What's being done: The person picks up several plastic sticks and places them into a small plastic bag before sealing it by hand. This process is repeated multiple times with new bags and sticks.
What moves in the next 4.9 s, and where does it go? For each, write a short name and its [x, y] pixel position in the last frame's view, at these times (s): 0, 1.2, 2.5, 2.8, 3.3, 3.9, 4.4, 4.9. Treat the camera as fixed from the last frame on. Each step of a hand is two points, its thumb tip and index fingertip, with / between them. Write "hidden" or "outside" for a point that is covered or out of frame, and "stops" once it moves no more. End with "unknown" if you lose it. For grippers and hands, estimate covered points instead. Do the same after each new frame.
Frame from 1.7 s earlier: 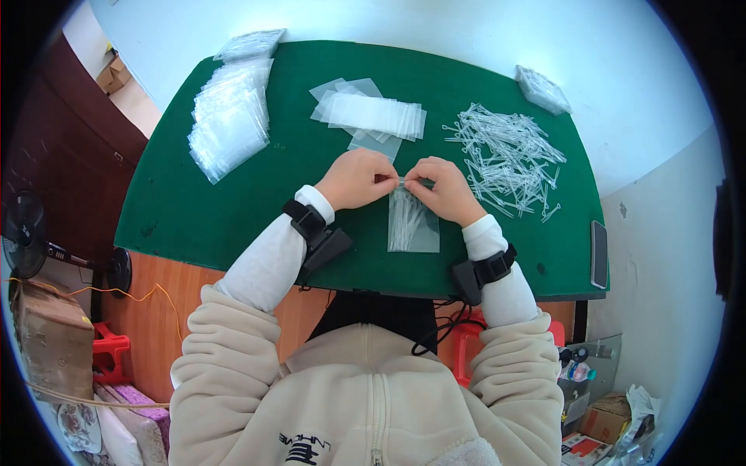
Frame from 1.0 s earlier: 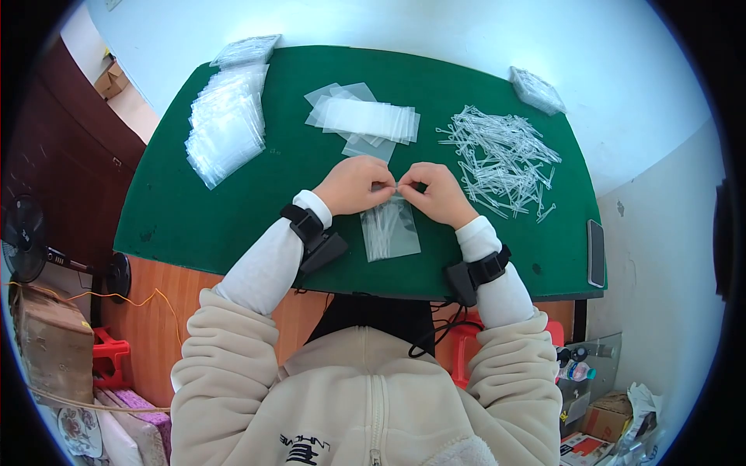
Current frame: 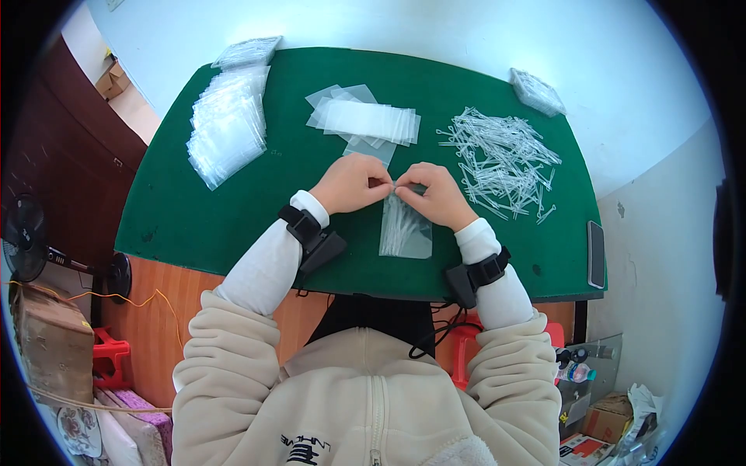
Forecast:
small clear zip bag of sticks: [406, 225] [392, 229] [416, 206] [413, 206] [399, 184] [284, 174] [232, 163] [220, 164]
left hand: [386, 189]/[382, 187] [392, 192]/[385, 190] [390, 181]/[406, 161] [395, 185]/[406, 182] [372, 167]/[369, 164] [260, 174]/[255, 181] [216, 171]/[200, 174] [278, 128]/[263, 104]
right hand: [401, 190]/[404, 188] [403, 190]/[405, 190] [421, 162]/[421, 171] [416, 167]/[416, 175] [414, 175]/[411, 177] [428, 163]/[428, 166] [472, 151]/[487, 143] [470, 167]/[470, 159]

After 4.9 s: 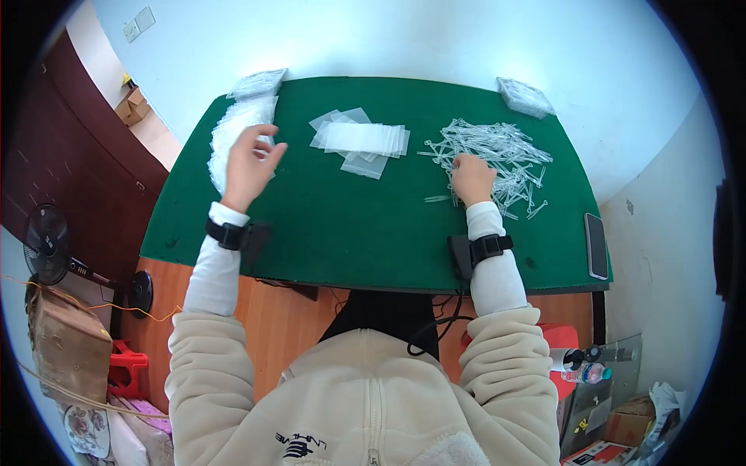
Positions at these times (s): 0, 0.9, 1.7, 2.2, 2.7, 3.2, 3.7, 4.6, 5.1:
bunch of clear plastic sticks: hidden [381, 174] [356, 163] [368, 171] [388, 185] [389, 183] [360, 162] [370, 174] [372, 181]
clear plastic stick: hidden hidden hidden hidden hidden hidden [412, 189] [410, 193] [404, 177]
left hand: [280, 145]/[268, 127] [390, 174]/[394, 166] [366, 152]/[370, 154] [371, 163]/[381, 160] [392, 179]/[405, 184] [393, 180]/[407, 186] [363, 153]/[375, 155] [375, 163]/[386, 166] [375, 163]/[387, 168]
right hand: [456, 171]/[456, 165] [408, 174]/[405, 169] [414, 194]/[416, 192] [408, 183]/[409, 182] [400, 177]/[403, 168] [399, 179]/[401, 168] [421, 181]/[420, 177] [415, 190]/[416, 189] [403, 181]/[402, 178]

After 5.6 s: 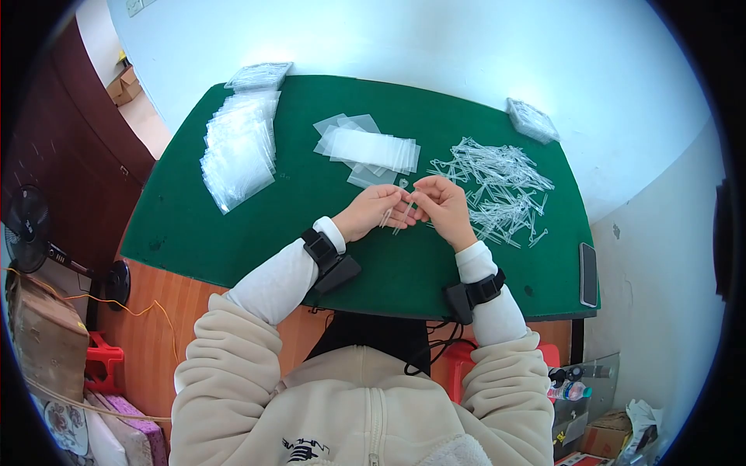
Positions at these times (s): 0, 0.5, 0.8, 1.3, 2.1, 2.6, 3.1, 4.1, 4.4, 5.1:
bunch of clear plastic sticks: [392, 206] [398, 210] [400, 211] [382, 189] [381, 182] [397, 205] [402, 209] [379, 185] [384, 187] [395, 199]
clear plastic stick: hidden hidden hidden [437, 211] [403, 204] [406, 205] hidden hidden hidden hidden
clear plastic stick: hidden hidden hidden [447, 228] hidden hidden hidden [445, 228] [454, 209] [407, 203]
left hand: [402, 191]/[413, 201] [408, 197]/[419, 207] [408, 199]/[419, 210] [386, 179]/[396, 187] [385, 175]/[396, 180] [403, 196]/[412, 207] [409, 201]/[419, 212] [383, 175]/[394, 183] [389, 179]/[400, 187] [398, 192]/[408, 202]
right hand: [416, 197]/[415, 186] [416, 195]/[417, 187] [416, 197]/[416, 187] [457, 197]/[457, 193] [426, 201]/[428, 201] [416, 201]/[417, 194] [421, 195]/[423, 187] [455, 234]/[459, 227] [463, 207]/[467, 205] [418, 201]/[416, 197]

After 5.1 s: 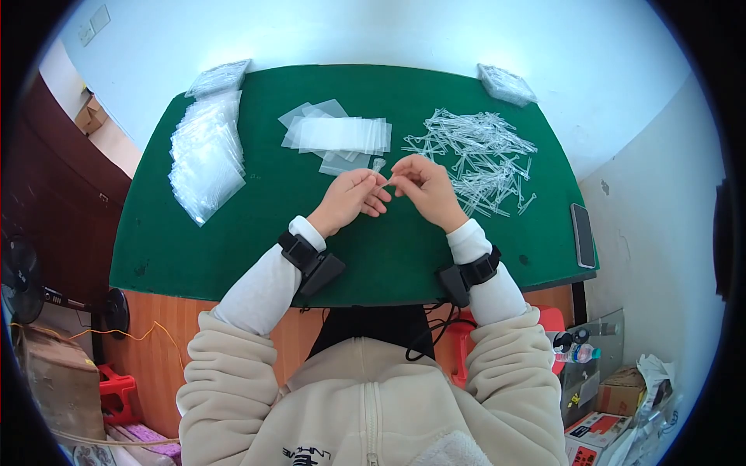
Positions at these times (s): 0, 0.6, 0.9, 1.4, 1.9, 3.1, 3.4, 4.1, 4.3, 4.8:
bunch of clear plastic sticks: [369, 183] [378, 193] [380, 191] [351, 170] [359, 176] [380, 194] [380, 191] [373, 183] stops
clear plastic stick: hidden hidden hidden hidden hidden hidden hidden [428, 183] [428, 184] [402, 188]
left hand: [372, 176]/[384, 184] [381, 183]/[393, 195] [385, 184]/[395, 195] [356, 162]/[367, 169] [363, 165]/[374, 176] [384, 183]/[394, 197] [384, 184]/[393, 196] [376, 178]/[386, 189] stops
right hand: [395, 182]/[392, 178] [397, 179]/[394, 169] [397, 178]/[396, 167] [433, 162]/[432, 159] [427, 169]/[426, 168] [396, 175]/[398, 169] [396, 176]/[397, 169] [432, 182]/[433, 182] [432, 183]/[433, 183] [401, 175]/[398, 167]

